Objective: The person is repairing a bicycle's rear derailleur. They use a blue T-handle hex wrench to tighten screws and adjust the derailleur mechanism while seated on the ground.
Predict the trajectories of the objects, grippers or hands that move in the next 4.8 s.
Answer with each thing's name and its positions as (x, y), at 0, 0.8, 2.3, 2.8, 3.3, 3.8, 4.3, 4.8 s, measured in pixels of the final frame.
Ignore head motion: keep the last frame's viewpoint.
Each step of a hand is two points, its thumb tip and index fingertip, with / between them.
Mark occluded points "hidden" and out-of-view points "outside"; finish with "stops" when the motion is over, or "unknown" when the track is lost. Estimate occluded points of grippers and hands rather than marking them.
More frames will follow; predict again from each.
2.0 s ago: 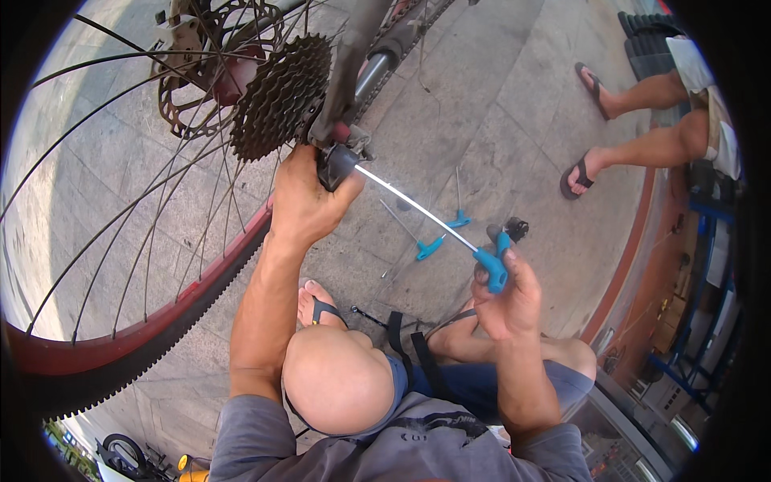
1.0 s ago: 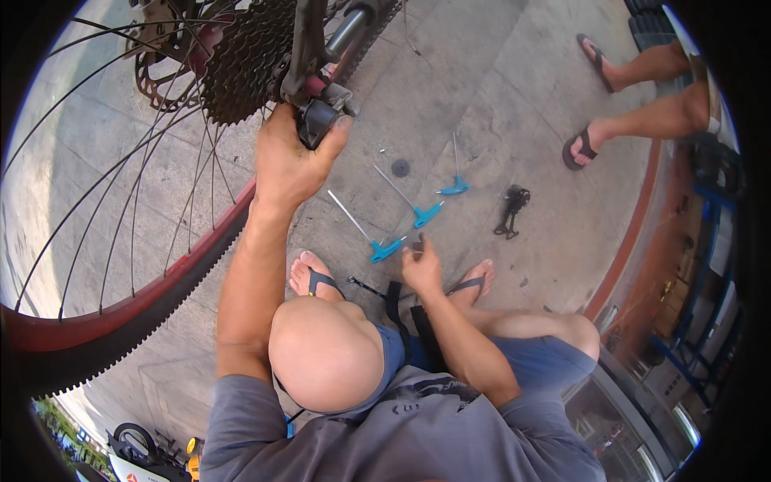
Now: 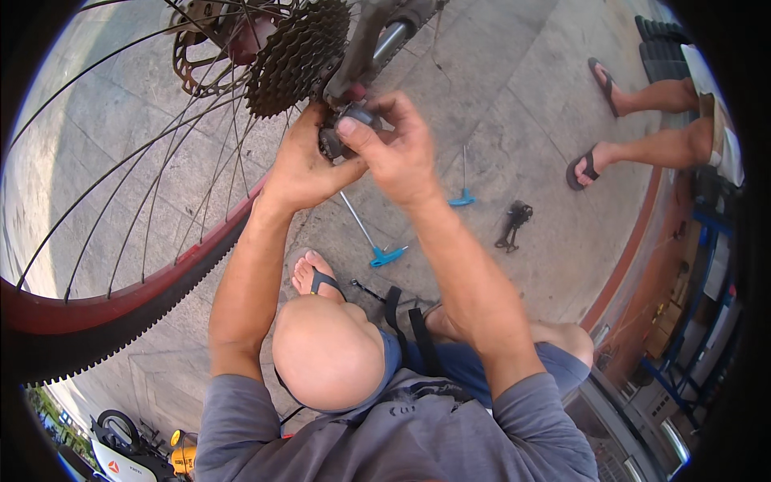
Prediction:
black rear derailleur body: (345, 131) (338, 140) (329, 143) (332, 142) (332, 142) (331, 141) (325, 127) (328, 126)
left hand: (365, 156)/(345, 104) (364, 146)/(339, 99) (350, 146)/(331, 106) (358, 141)/(337, 113) (358, 141)/(338, 114) (360, 138)/(335, 111) (350, 138)/(317, 85) (354, 136)/(325, 91)
right hand: (342, 124)/(357, 111) (352, 121)/(358, 118) (343, 123)/(350, 123) (352, 129)/(351, 124) (351, 128)/(351, 130) (342, 131)/(349, 127) (472, 200)/(472, 189) (386, 278)/(375, 269)

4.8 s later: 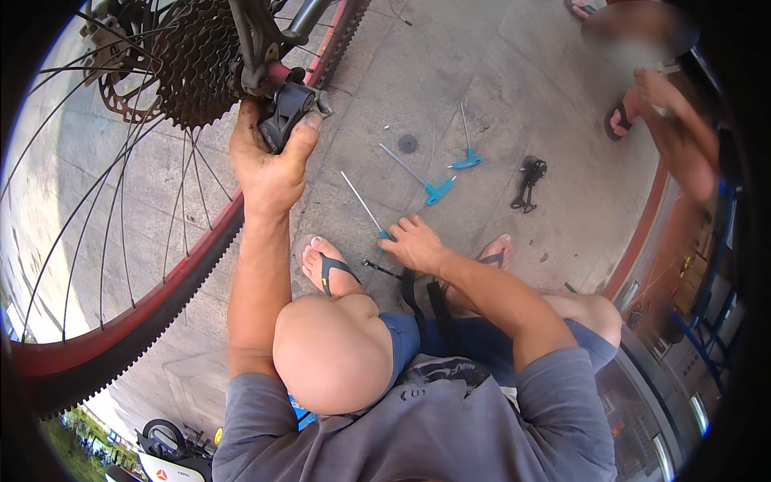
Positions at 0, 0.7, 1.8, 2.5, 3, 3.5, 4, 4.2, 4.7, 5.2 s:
large blue T-handle hex wrench: (377, 224) (464, 175) (438, 186) (436, 185) (429, 186) (423, 186) (430, 181) (437, 187) (422, 193) (434, 189)
black rear derailleur body: (287, 112) (294, 116) (302, 115) (307, 113) (310, 114) (302, 117) (295, 122) stops
left hand: (314, 117)/(277, 76) (319, 120)/(285, 79) (325, 118)/(302, 85) (329, 123)/(306, 83) (330, 124)/(308, 85) (321, 123)/(300, 91) (319, 123)/(291, 93) stops
right hand: (398, 253)/(385, 245) (506, 206)/(509, 181) (493, 227)/(500, 196) (501, 229)/(493, 201) (493, 216)/(489, 202) (507, 212)/(471, 210) (504, 203)/(465, 203) (516, 221)/(505, 185) (483, 259)/(500, 221) (512, 205)/(483, 205)

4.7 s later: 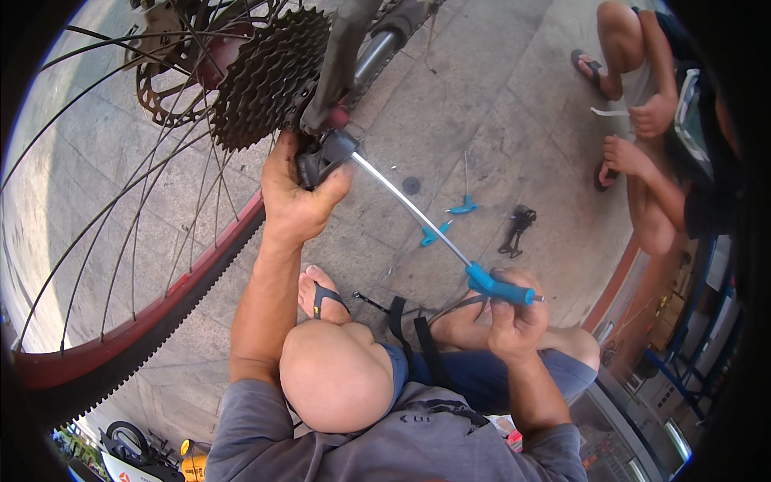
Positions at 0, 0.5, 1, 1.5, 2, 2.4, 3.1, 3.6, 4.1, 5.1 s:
large blue T-handle hex wrench: (455, 249) (455, 242) (452, 245) (463, 242) (463, 241) (461, 240) (466, 232) stops
left hand: (353, 165)/(326, 129) (354, 163)/(326, 127) (352, 168)/(322, 115) (354, 166)/(328, 122) (356, 166)/(332, 120) (352, 168)/(328, 123) (358, 164)/(336, 131) (358, 164)/(336, 125) (357, 164)/(335, 117) (361, 167)/(343, 119)
right hand: (482, 303)/(500, 270) (511, 257)/(483, 254) (477, 308)/(496, 263) (506, 301)/(531, 253) (485, 296)/(504, 272) (503, 286)/(499, 260) (511, 276)/(514, 243) (477, 301)/(504, 270) (535, 264)/(513, 249) (463, 280)/(468, 235)

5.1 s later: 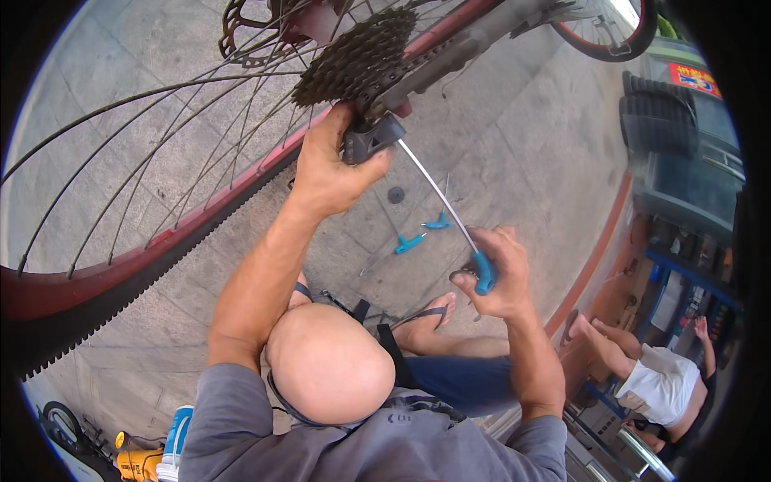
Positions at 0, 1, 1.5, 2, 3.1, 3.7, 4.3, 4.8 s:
large blue T-handle hex wrench: (465, 235) (464, 234) (466, 230) (474, 219) (467, 224) (458, 216) stops
left hand: (392, 155)/(382, 110) (386, 152)/(382, 110) (393, 146)/(389, 109) (394, 145)/(396, 106) (388, 160)/(366, 104) (394, 151)/(380, 113) stops
right hand: (454, 275)/(467, 235) (502, 241)/(476, 245) (513, 245)/(488, 239) (513, 204)/(487, 232) (498, 231)/(480, 233) (473, 243)/(463, 225) (473, 253)/(453, 219) (464, 252)/(464, 217)

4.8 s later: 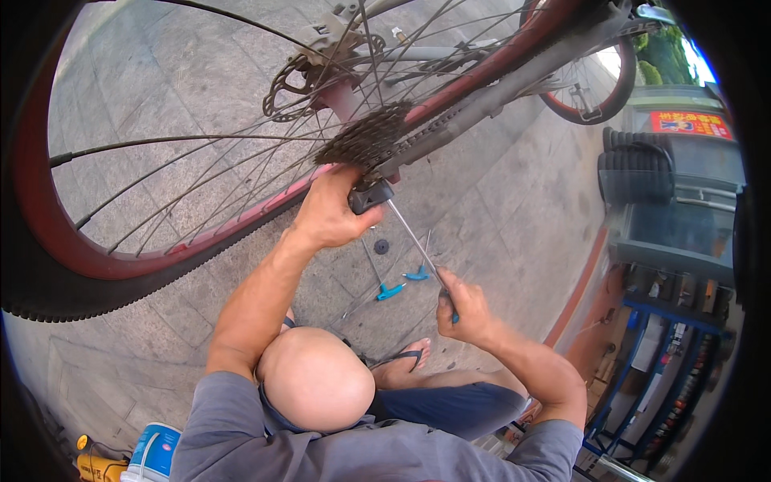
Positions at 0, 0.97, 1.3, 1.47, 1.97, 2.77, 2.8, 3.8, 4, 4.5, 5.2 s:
large blue T-handle hex wrench: (434, 269) (439, 275) (436, 275) (436, 276) (432, 278) (432, 279) (433, 280) (441, 279) (441, 277) (438, 284) (432, 285)
right hand: (437, 296)/(438, 267) (450, 310)/(450, 275) (444, 321)/(447, 269) (437, 314)/(436, 268) (463, 324)/(451, 277) (473, 311)/(429, 301) (478, 308)/(420, 306) (486, 338)/(453, 293) (498, 311)/(435, 294) (440, 305)/(452, 281) (433, 320)/(445, 293)

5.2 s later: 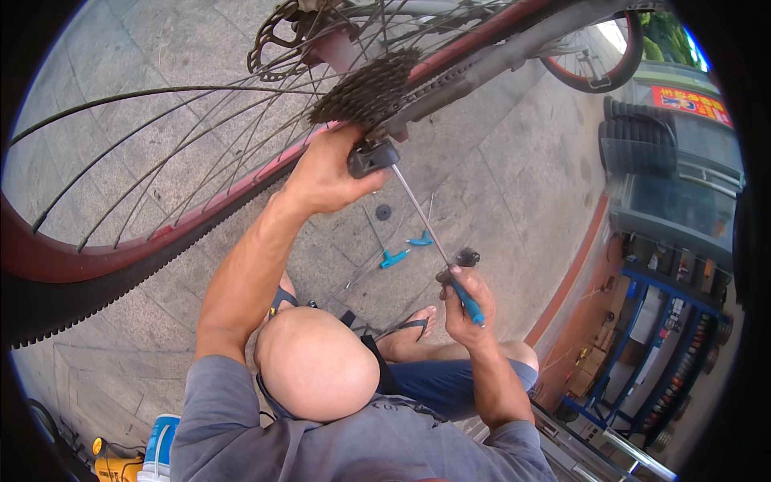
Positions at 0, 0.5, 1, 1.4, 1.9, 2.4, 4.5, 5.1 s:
large blue T-handle hex wrench: (442, 254) (436, 258) (436, 259) (424, 257) (421, 259) (431, 259) (429, 253) (420, 259)
black rear derailleur body: (373, 158) (370, 159) (370, 159) (362, 159) (356, 156) (354, 156) (346, 153) (348, 154)
left hand: (386, 173)/(391, 134) (382, 175)/(387, 137) (388, 177)/(382, 140) (372, 175)/(371, 140) (371, 174)/(359, 140) (371, 170)/(358, 146) (366, 167)/(350, 150) (369, 167)/(355, 152)
right hand: (443, 291)/(456, 263) (476, 310)/(442, 267) (438, 290)/(453, 268) (427, 310)/(442, 270) (443, 307)/(431, 275) (466, 290)/(434, 280) (435, 314)/(463, 268) (470, 278)/(438, 267)

